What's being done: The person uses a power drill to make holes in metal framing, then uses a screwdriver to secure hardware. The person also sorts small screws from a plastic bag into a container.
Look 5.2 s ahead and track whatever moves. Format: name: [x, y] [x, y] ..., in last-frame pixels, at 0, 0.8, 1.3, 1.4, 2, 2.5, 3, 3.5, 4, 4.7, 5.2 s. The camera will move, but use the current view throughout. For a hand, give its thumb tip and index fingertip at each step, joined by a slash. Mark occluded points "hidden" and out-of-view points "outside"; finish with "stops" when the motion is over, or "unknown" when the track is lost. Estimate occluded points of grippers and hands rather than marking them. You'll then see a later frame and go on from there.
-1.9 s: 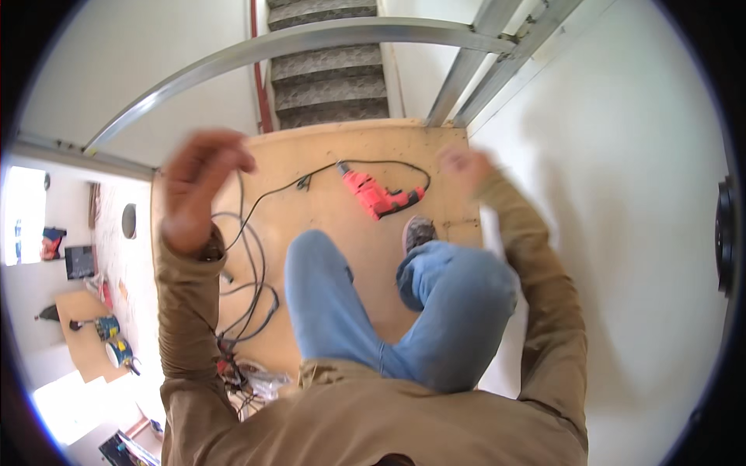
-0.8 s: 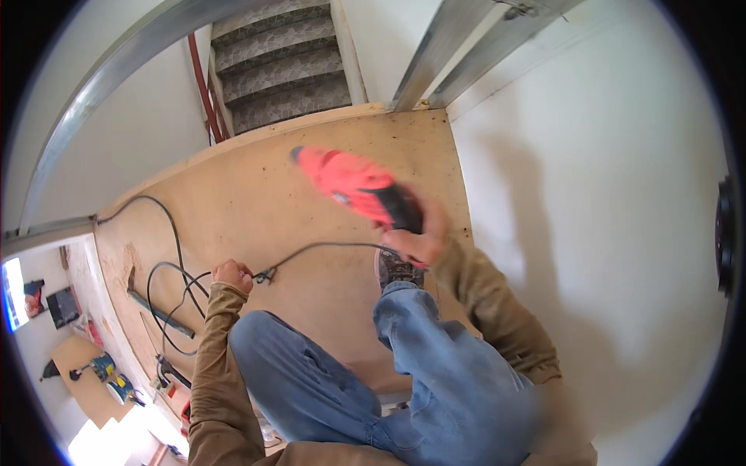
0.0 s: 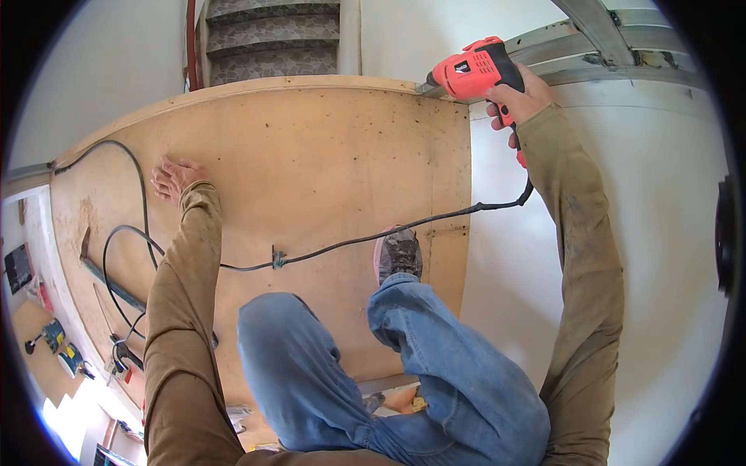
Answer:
red corded power drill: [479, 72] [464, 65] [462, 49] [464, 48] [459, 48] [477, 53] [450, 19] [490, 42] [476, 62] stops
right hand: [491, 90]/[490, 76] [483, 84]/[485, 69] [468, 74]/[475, 84] [468, 74]/[474, 88] [465, 73]/[474, 87] [493, 89]/[494, 89] [454, 56]/[460, 52] [485, 67]/[496, 71] [477, 76]/[484, 77] stops

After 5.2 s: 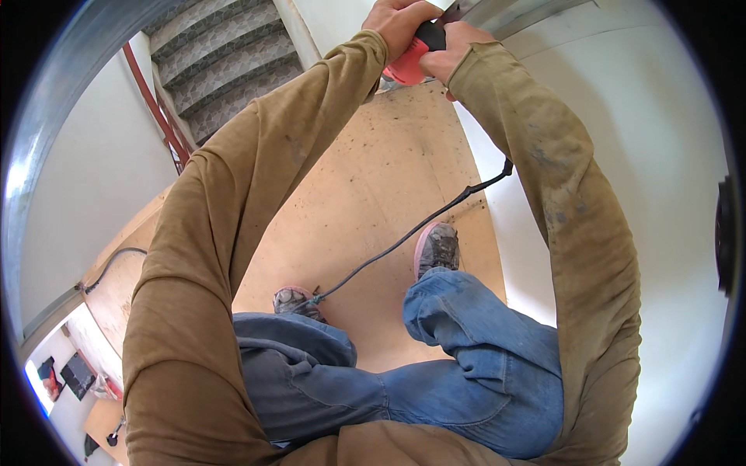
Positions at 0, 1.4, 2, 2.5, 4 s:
red corded power drill: [414, 56] [424, 63] [436, 60] [427, 64] [424, 71]
left hand: [431, 9]/[436, 20] [452, 29]/[451, 27] [461, 25]/[461, 17] [450, 25]/[456, 19] [449, 34]/[448, 18]
right hand: [431, 62]/[443, 52] [432, 83]/[448, 87] [445, 76]/[453, 72] [439, 78]/[450, 76] [443, 88]/[451, 79]

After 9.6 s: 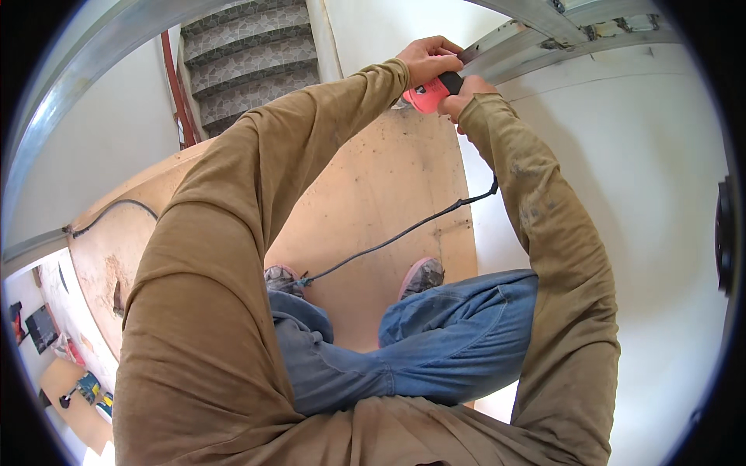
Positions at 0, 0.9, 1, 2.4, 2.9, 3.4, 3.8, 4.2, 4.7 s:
red corded power drill: [432, 92] [430, 93] [430, 92] [443, 84] [484, 103] [483, 91] [474, 87] [468, 86] [455, 79]
left hand: [458, 66]/[461, 58] [457, 69]/[457, 59] [457, 70]/[458, 59] [475, 59]/[472, 43] [492, 67]/[467, 36] [469, 63]/[454, 36] [474, 60]/[455, 45] [474, 58]/[458, 39] [454, 44]/[457, 38]
right hand: [447, 106]/[461, 107] [446, 107]/[457, 109] [446, 107]/[457, 109] [457, 101]/[467, 102] [496, 124]/[504, 125] [485, 101]/[487, 103] [475, 99]/[479, 95] [469, 99]/[477, 91] [466, 90]/[466, 87]

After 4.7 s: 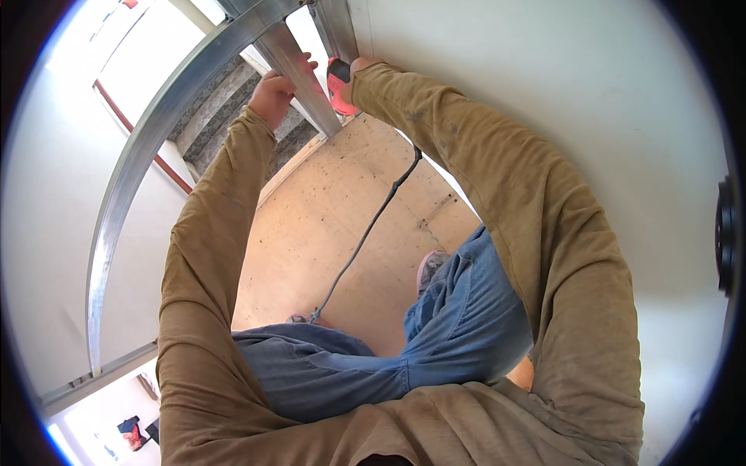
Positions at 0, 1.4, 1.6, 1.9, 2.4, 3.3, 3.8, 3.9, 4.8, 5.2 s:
red corded power drill: [339, 86] [341, 87] [347, 87] [349, 91] [347, 91] [349, 90] [348, 90] [346, 89] [349, 88] [355, 87]
left hand: [297, 71]/[308, 58] [333, 86]/[342, 59] [342, 102]/[354, 62] [357, 103]/[361, 64] [355, 104]/[355, 66] [354, 103]/[356, 65] [354, 104]/[357, 64] [354, 103]/[356, 64] [360, 100]/[354, 62] [363, 99]/[358, 62]
right hand: [351, 87]/[358, 82] [345, 95]/[367, 89] [347, 96]/[355, 90] [352, 102]/[358, 101] [339, 96]/[361, 96] stops

